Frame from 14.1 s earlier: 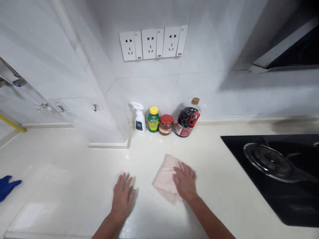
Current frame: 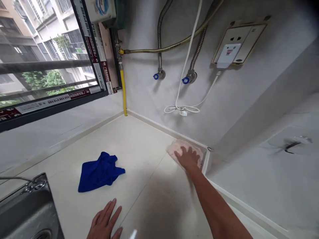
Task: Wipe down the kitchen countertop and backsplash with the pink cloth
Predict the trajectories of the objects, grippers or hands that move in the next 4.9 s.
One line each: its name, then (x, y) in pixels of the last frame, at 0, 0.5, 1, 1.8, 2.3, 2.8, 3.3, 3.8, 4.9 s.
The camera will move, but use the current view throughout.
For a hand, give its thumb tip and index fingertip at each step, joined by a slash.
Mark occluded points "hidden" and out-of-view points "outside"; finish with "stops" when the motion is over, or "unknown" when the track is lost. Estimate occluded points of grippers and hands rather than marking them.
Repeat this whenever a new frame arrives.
pink cloth: (185, 153) (175, 176) (163, 158) outside outside outside outside outside hidden
left hand: (118, 226)/(121, 207) (119, 228)/(121, 208) (119, 233)/(120, 209) outside outside outside outside outside outside
right hand: (175, 152)/(181, 148) (168, 179)/(172, 172) (154, 158)/(156, 153) outside outside outside outside outside/(255, 230) outside

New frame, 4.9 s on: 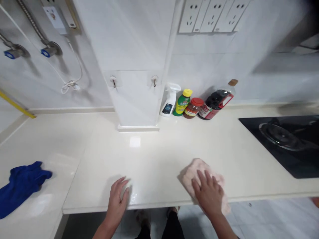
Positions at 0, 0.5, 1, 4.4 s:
pink cloth: (204, 183) (145, 197) (132, 194) (253, 146)
right hand: (195, 180)/(198, 171) (134, 209)/(129, 199) (118, 207)/(107, 204) (243, 145)/(247, 141)

